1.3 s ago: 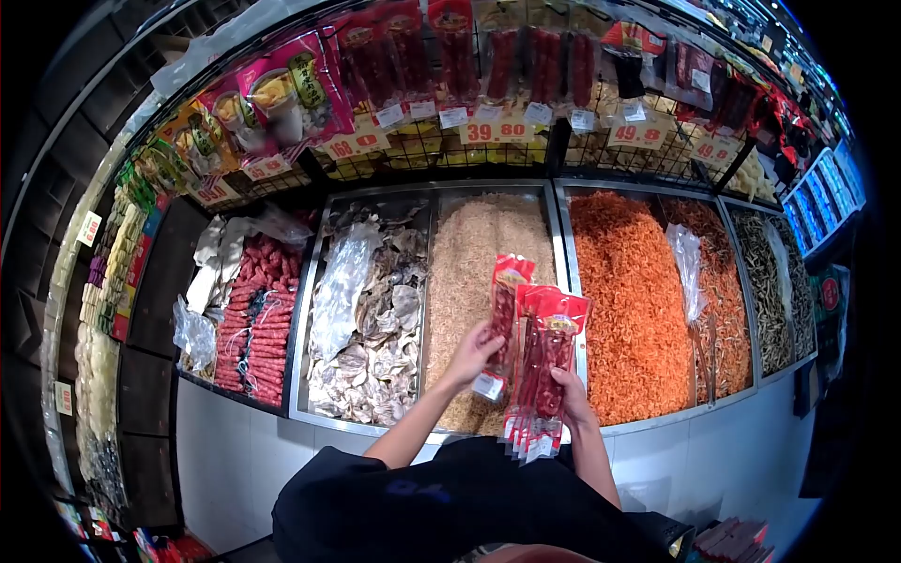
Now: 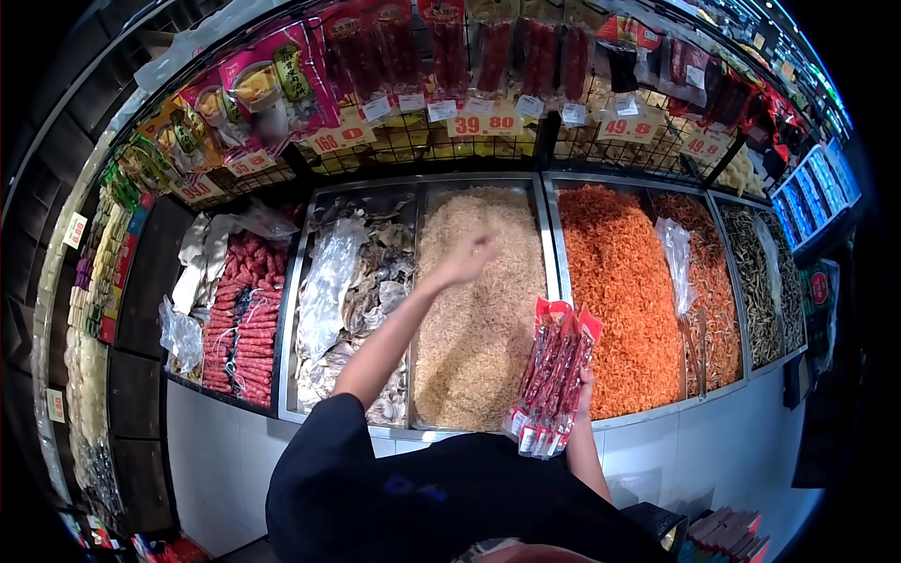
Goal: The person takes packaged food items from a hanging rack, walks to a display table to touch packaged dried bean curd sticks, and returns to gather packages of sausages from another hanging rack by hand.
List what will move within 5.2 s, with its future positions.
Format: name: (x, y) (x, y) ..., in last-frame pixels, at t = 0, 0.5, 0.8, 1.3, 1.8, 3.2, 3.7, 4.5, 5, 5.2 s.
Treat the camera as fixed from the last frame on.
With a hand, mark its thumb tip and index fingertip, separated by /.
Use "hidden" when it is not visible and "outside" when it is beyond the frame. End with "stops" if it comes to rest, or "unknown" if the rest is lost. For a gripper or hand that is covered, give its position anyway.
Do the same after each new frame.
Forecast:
bunch of red sausage packs: (553, 377) hidden hidden hidden (557, 394) (550, 393) (528, 385) (537, 381) (540, 389) (543, 391)
red-topped sausage pack: (446, 51) (445, 42) (435, 57) (403, 174) (328, 141) (319, 65) stops
red-topped sausage pack: hidden hidden hidden hidden hidden hidden hidden (487, 363) (378, 122) (373, 102)
left hand: (499, 247)/(494, 228) (463, 65)/(429, 54) (449, 71)/(414, 55) (387, 172)/(398, 162) (332, 91)/(303, 67) (391, 93)/(361, 63) (508, 368)/(513, 360) (494, 354)/(492, 342) (385, 89)/(359, 52) (383, 65)/(356, 22)

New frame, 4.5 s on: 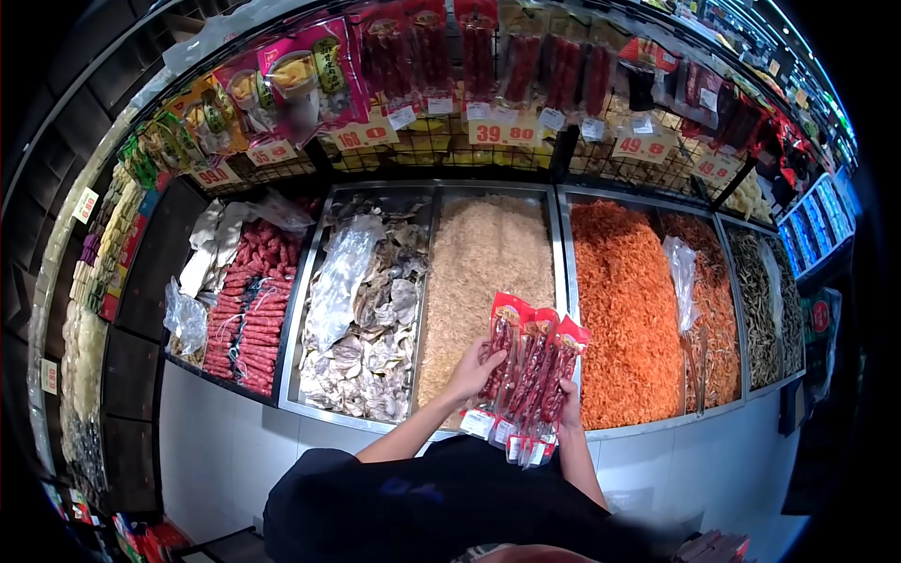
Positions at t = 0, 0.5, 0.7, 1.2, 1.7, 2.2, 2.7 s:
red-topped sausage pack: (496, 363) (414, 119) (410, 100) (409, 92) (419, 75) (429, 54) (429, 54)
left hand: (504, 354)/(501, 343) (424, 88)/(401, 52) (423, 66)/(400, 23) (422, 50)/(399, 19) (436, 36)/(414, 15) (467, 121)/(454, 103) (515, 373)/(517, 367)

